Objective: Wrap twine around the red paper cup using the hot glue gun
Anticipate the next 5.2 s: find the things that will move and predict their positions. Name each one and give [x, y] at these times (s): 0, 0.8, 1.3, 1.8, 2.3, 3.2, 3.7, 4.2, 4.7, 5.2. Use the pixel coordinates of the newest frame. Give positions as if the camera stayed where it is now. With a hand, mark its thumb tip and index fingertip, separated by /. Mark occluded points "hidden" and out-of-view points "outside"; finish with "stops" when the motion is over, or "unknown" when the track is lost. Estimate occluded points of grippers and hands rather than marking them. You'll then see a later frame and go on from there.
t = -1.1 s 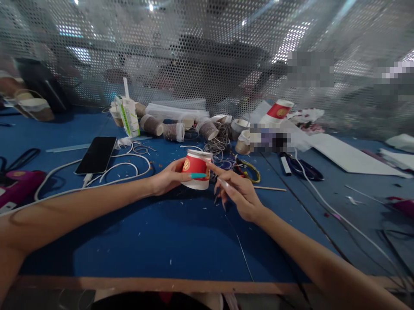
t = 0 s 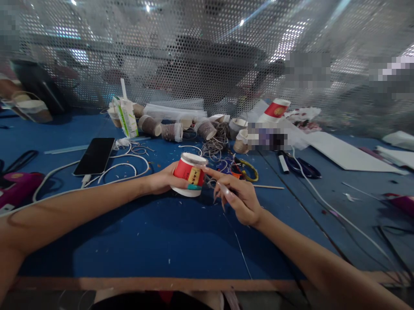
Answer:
red and white paper cup: [191, 174] [189, 171] [190, 169] [193, 169] [179, 144] [189, 159] [196, 165] [195, 170] stops
blue hot glue gun: [224, 171] [224, 171] [224, 171] [224, 171] [227, 172] [255, 155] [238, 172] [246, 179] [239, 181] [238, 183]
strand of brown twine: hidden hidden hidden [209, 184] [200, 158] hidden hidden [203, 171] hidden hidden
left hand: [193, 188]/[204, 171] [188, 182]/[201, 169] [190, 177]/[201, 166] [189, 176]/[199, 162] [171, 142]/[190, 145] [184, 160]/[196, 158] [191, 166]/[203, 166] [195, 165]/[202, 162] [195, 176]/[198, 163] [198, 182]/[196, 160]
right hand: [222, 189]/[218, 198] [237, 177]/[227, 195] [228, 202]/[220, 194] [238, 183]/[231, 192] [220, 181]/[234, 174] [236, 158]/[232, 167] [219, 178]/[221, 194] [219, 178]/[220, 184] [220, 181]/[223, 191] [222, 180]/[230, 193]

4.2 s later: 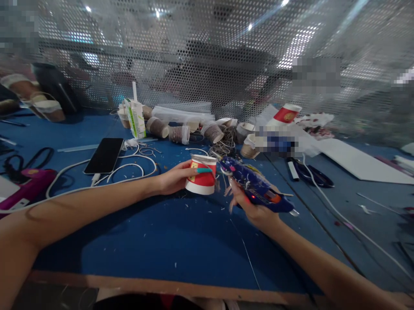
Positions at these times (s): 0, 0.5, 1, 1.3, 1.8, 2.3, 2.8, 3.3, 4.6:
blue hot glue gun: [255, 185] [248, 187] [246, 189] [247, 190] [248, 191] [250, 191] [251, 191] [253, 192] [255, 192]
strand of brown twine: [210, 175] hidden hidden hidden [205, 169] [204, 170] [204, 170] [201, 170] [193, 167]
left hand: [203, 169]/[209, 166] [203, 180]/[205, 167] [205, 187]/[203, 164] [204, 187]/[204, 164] [203, 187]/[205, 166] [202, 187]/[207, 169] [200, 185]/[206, 169] [198, 185]/[208, 171] [194, 181]/[208, 171]
right hand: [227, 183]/[227, 190] [227, 186]/[230, 196] [230, 185]/[238, 199] [230, 186]/[242, 200] [233, 188]/[243, 200] [234, 188]/[247, 203] [235, 189]/[249, 204] stops

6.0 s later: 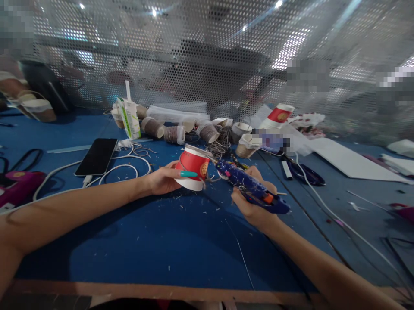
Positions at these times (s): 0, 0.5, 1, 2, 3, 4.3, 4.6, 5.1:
red and white paper cup: [193, 167] [191, 162] [192, 162] [196, 163] [189, 163] [196, 177] stops
blue hot glue gun: [252, 187] [251, 183] [233, 172] [229, 173] stops
strand of brown twine: [204, 184] [209, 175] [205, 176] [216, 175] [219, 160] [202, 165] [201, 167] [202, 169]
left hand: [185, 175]/[200, 167] [182, 166]/[198, 161] [193, 172]/[198, 160] [194, 169]/[200, 168] [179, 156]/[200, 165] [197, 193]/[206, 176] [198, 194]/[207, 175] [204, 197]/[208, 174]
right hand: [234, 186]/[248, 201] [233, 182]/[242, 198] [231, 181]/[238, 175] [217, 182]/[221, 192] [230, 166]/[224, 171] [235, 193]/[226, 196] [242, 192]/[228, 195] [229, 202]/[220, 201]

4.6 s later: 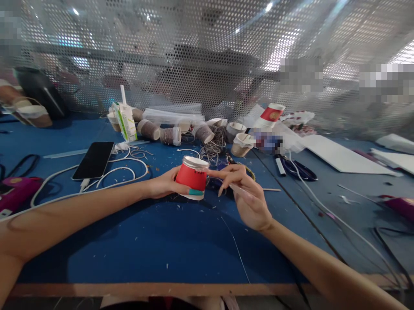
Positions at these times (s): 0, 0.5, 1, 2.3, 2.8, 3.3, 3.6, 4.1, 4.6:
strand of brown twine: [197, 166] [198, 169] [199, 170] [196, 165] [193, 164] [194, 165] [206, 177] [198, 169] [208, 178]
left hand: [194, 193]/[203, 175] [200, 196]/[204, 173] [204, 197]/[204, 172] [201, 196]/[200, 168] [195, 193]/[201, 172] [194, 193]/[199, 172] [194, 192]/[201, 173] [195, 197]/[201, 172] [193, 189]/[201, 172]
right hand: [235, 188]/[223, 192] [223, 199]/[215, 199] [219, 201]/[210, 197] [213, 208]/[206, 203] [217, 200]/[213, 202] [222, 198]/[216, 199] [244, 184]/[224, 182] [222, 197]/[217, 200] [249, 175]/[233, 178]

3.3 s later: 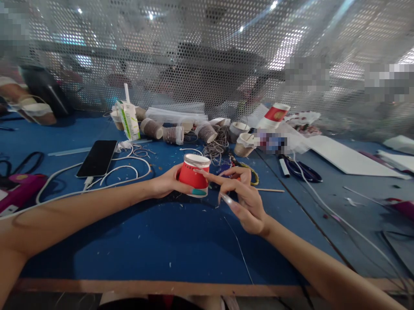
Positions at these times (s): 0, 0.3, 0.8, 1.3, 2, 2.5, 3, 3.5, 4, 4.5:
red and white paper cup: [195, 175] [194, 174] [198, 178] [195, 173] [195, 175] [194, 175] [198, 178] [195, 175] [199, 173] [191, 163]
strand of brown twine: [197, 164] [209, 177] [202, 169] [211, 178] [198, 165] [214, 188] [200, 171] [214, 182] [201, 167] [193, 158]
left hand: [197, 193]/[202, 171] [197, 192]/[204, 173] [198, 197]/[204, 172] [196, 189]/[204, 172] [198, 197]/[206, 174] [196, 197]/[207, 175] [199, 203]/[208, 177] [198, 195]/[207, 175] [206, 194]/[200, 167] [201, 180]/[185, 161]
right hand: [225, 198]/[219, 199] [249, 185]/[227, 182] [226, 198]/[221, 200] [253, 176]/[236, 178] [224, 203]/[219, 206] [250, 175]/[239, 189] [228, 205]/[221, 209] [254, 182]/[240, 193] [218, 203]/[217, 207] [216, 196]/[218, 203]

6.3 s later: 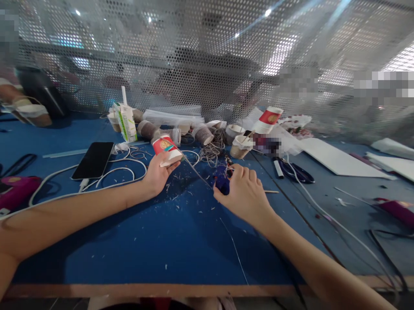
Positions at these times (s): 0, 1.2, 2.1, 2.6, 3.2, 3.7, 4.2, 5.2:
red and white paper cup: [166, 149] [186, 163] [188, 168] [189, 169] [189, 164] [189, 160] [182, 166] [185, 166]
blue hot glue gun: [223, 178] [221, 170] [218, 186] [218, 186] [218, 186] [224, 168] [227, 182] [212, 193]
strand of brown twine: [196, 171] [194, 184] [195, 185] [195, 188] [197, 184] [197, 180] [191, 185] [193, 192]
left hand: [170, 150]/[173, 152] [189, 170]/[189, 162] [190, 175]/[191, 165] [192, 177]/[193, 166] [193, 170]/[193, 162] [190, 167]/[191, 160] [193, 170]/[188, 161] [196, 176]/[189, 162]
right hand: [216, 183]/[227, 167] [218, 178]/[221, 173] [268, 143]/[282, 136] [266, 137]/[269, 138] [227, 175]/[237, 170] [220, 173]/[223, 172] [213, 183]/[218, 190] [206, 194]/[211, 197]

